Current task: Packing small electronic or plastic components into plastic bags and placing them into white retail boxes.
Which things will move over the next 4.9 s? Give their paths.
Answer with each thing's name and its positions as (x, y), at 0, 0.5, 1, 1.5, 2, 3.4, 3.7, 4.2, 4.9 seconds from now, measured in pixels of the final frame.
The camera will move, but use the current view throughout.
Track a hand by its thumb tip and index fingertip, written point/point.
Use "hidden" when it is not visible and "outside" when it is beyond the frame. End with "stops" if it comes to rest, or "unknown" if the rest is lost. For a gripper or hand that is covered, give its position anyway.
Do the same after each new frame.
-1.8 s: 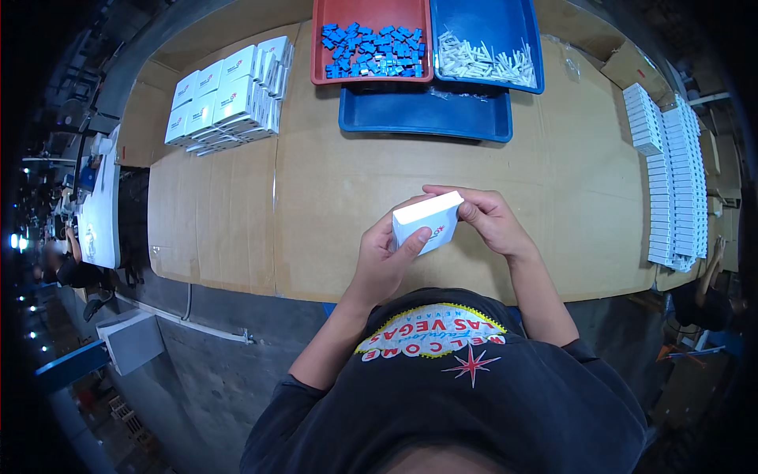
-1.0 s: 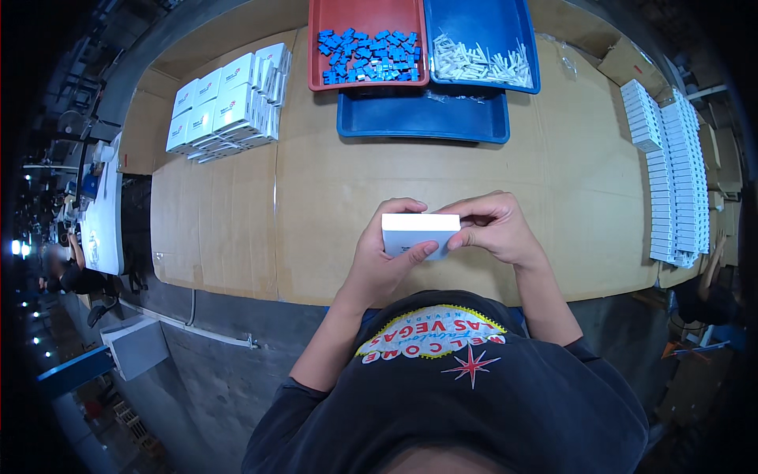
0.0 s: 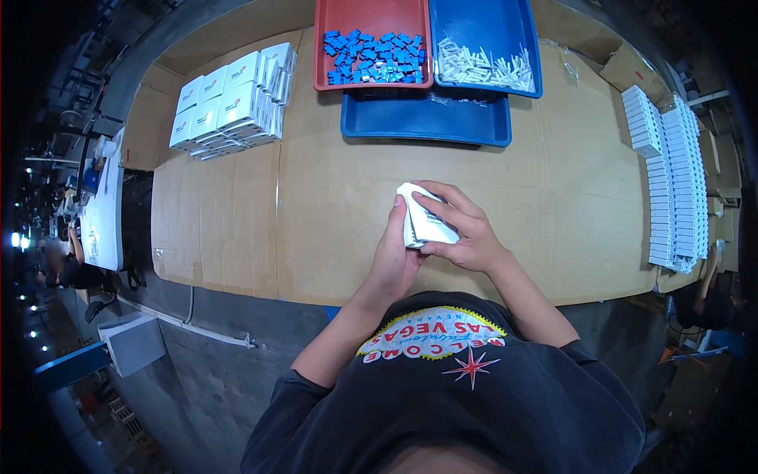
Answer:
white plastic terminal box: (424, 219) (411, 215) (419, 216) (418, 217) (422, 221) (427, 222) (440, 218) (437, 222) (436, 199)
white plastic lid with logo: (432, 218) (460, 180) (426, 187) (424, 200) (424, 202) (430, 228) (443, 226) (438, 233) (437, 210)
left hand: (396, 199)/(431, 196) (379, 194)/(424, 187) (385, 195)/(429, 189) (387, 196)/(427, 185) (394, 198)/(432, 191) (420, 224)/(424, 191) (437, 237)/(437, 203) (434, 247)/(432, 208) (411, 222)/(378, 170)
right hand: (420, 256)/(415, 196) (481, 173)/(447, 147) (439, 193)/(413, 174) (427, 207)/(411, 181) (425, 203)/(408, 193) (427, 254)/(432, 189) (434, 245)/(449, 165) (458, 236)/(443, 199) (445, 223)/(453, 181)

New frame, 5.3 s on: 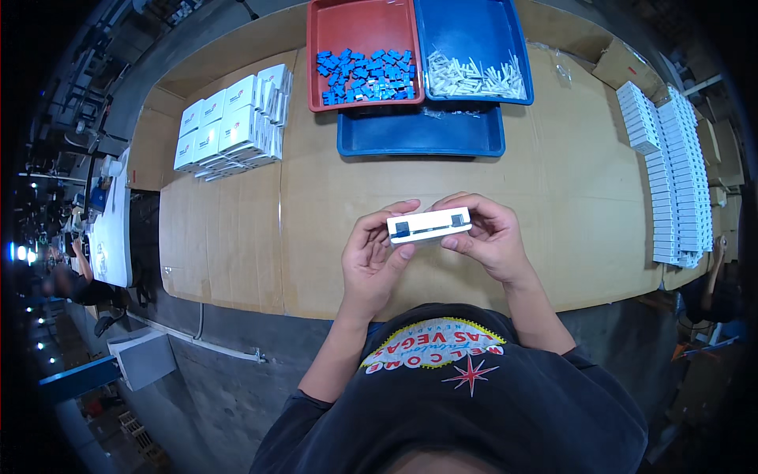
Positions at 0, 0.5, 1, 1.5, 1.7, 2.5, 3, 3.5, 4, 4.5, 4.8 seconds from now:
white plastic terminal box: (429, 224) (424, 241) (423, 242) (417, 232) (422, 236) (433, 241) (426, 254) (468, 262) (587, 176) (646, 155) (647, 157)
left hand: (417, 251)/(396, 206) (419, 262)/(409, 228) (420, 260)/(408, 228) (418, 251)/(410, 221) (424, 252)/(418, 226) (419, 240)/(455, 244) (404, 240)/(415, 228) (438, 271)/(420, 247) (442, 262)/(438, 237) (427, 257)/(426, 247) (427, 258)/(426, 248)
right hand: (441, 248)/(441, 199) (442, 259)/(438, 224) (442, 256)/(437, 223) (438, 239)/(438, 203) (438, 247)/(436, 218) (452, 213)/(436, 203) (462, 219)/(447, 194) (445, 281)/(464, 215) (558, 185)/(589, 164) (633, 154)/(657, 164) (627, 150)/(642, 157)

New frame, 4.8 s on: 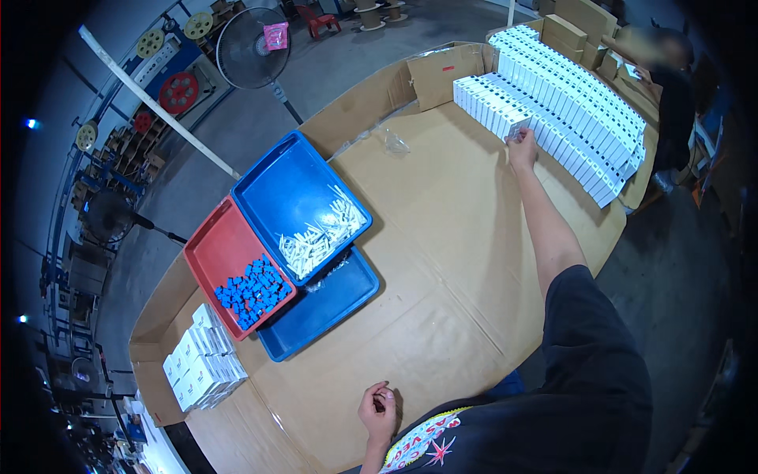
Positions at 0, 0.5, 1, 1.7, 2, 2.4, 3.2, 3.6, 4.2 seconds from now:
white plastic terminal box: (203, 315) (203, 315) (203, 315) (203, 315) (207, 309) (185, 296) (363, 388) stops
left hand: (387, 393)/(382, 385) (397, 390)/(388, 381) (347, 400)/(341, 395) (363, 410)/(353, 405) (365, 410)/(355, 405) (361, 406)/(355, 402) (332, 390)/(360, 374) (330, 388)/(358, 368) (342, 385)/(361, 368)
right hand: (500, 139)/(518, 130) (493, 201)/(492, 188) (354, 327)/(347, 323) (193, 310)/(194, 303) (206, 315)/(208, 300) (188, 301)/(188, 288) (358, 387)/(344, 366) (362, 414)/(334, 384) (360, 418)/(339, 378)

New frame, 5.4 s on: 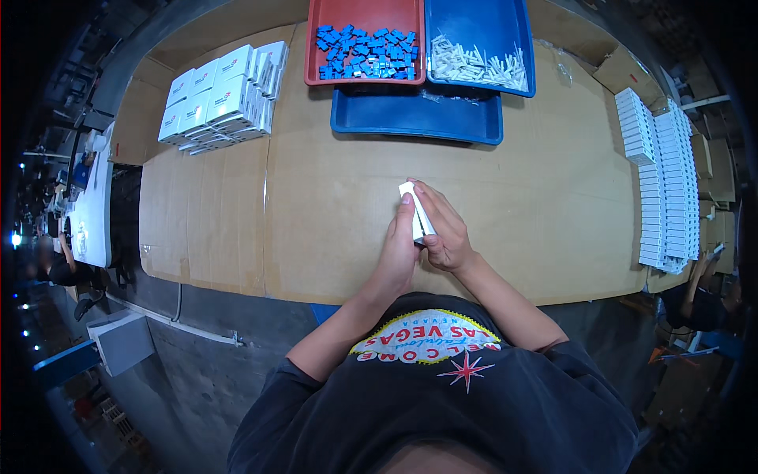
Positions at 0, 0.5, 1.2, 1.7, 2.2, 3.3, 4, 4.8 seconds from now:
white plastic terminal box: (417, 214) (395, 205) (396, 207) (394, 209) (398, 209) (380, 226) (379, 232) (415, 229)
left hand: (402, 197)/(424, 195) (388, 195)/(383, 167) (393, 204)/(392, 173) (385, 209)/(383, 173) (407, 239)/(372, 169) (372, 245)/(368, 189) (373, 250)/(369, 191) (382, 201)/(425, 194)
right hand: (423, 238)/(418, 186) (405, 227)/(403, 189) (407, 232)/(406, 197) (406, 232)/(402, 198) (396, 217)/(395, 188) (389, 229)/(381, 199) (392, 234)/(380, 206) (405, 261)/(398, 200)

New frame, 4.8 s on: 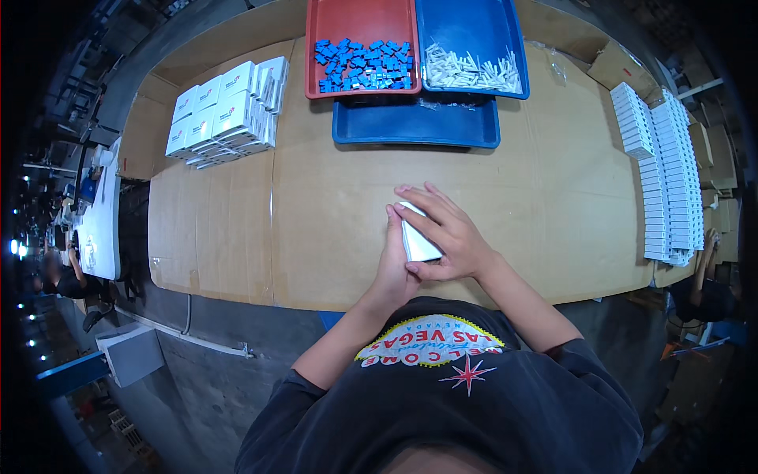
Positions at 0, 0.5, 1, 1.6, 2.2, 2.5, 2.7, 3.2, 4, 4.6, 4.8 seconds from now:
white plastic terminal box: (418, 233) (416, 229) (416, 206) (393, 214) (393, 215) (395, 215) (395, 216) (405, 206) (397, 212) (399, 214) (408, 222)
left hand: (385, 207)/(427, 199) (385, 205)/(424, 200) (426, 221)/(411, 191) (373, 204)/(396, 196) (375, 206)/(400, 207) (378, 206)/(403, 206) (378, 207)/(404, 206) (419, 227)/(383, 173) (381, 213)/(390, 176) (374, 216)/(384, 171) (383, 232)/(396, 176)
right hand: (409, 264)/(400, 205) (408, 269)/(410, 206) (446, 215)/(416, 179) (412, 238)/(403, 202) (412, 235)/(408, 207) (415, 236)/(410, 209) (416, 236)/(411, 208) (430, 205)/(413, 202) (406, 239)/(409, 203) (422, 227)/(415, 195) (433, 206)/(409, 206)

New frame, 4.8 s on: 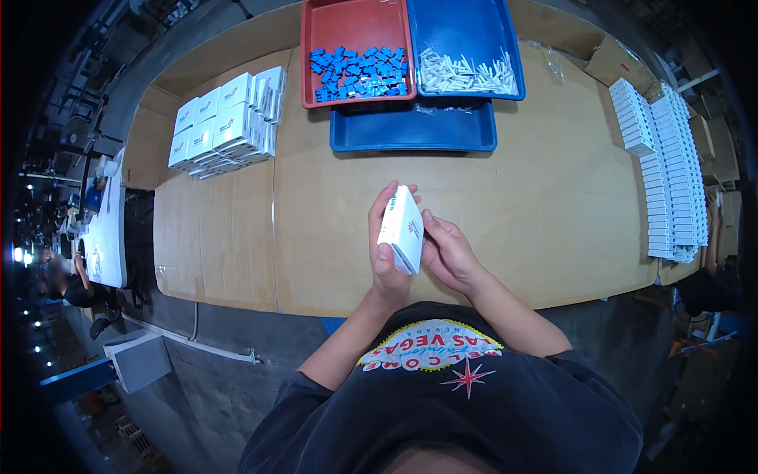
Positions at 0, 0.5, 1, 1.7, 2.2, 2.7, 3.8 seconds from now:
white plastic terminal box: (402, 230) (412, 227) (402, 228) (397, 240) (391, 224) (417, 229) (400, 216)
left hand: (376, 242)/(389, 184) (409, 249)/(397, 187) (416, 238)/(394, 192) (390, 260)/(386, 206) (378, 247)/(370, 186) (395, 214)/(428, 206) (389, 214)/(403, 200)
right hand: (429, 212)/(405, 213) (431, 213)/(412, 211) (408, 233)/(403, 206) (407, 245)/(396, 217) (412, 240)/(402, 205) (407, 269)/(415, 196) (418, 243)/(411, 207)

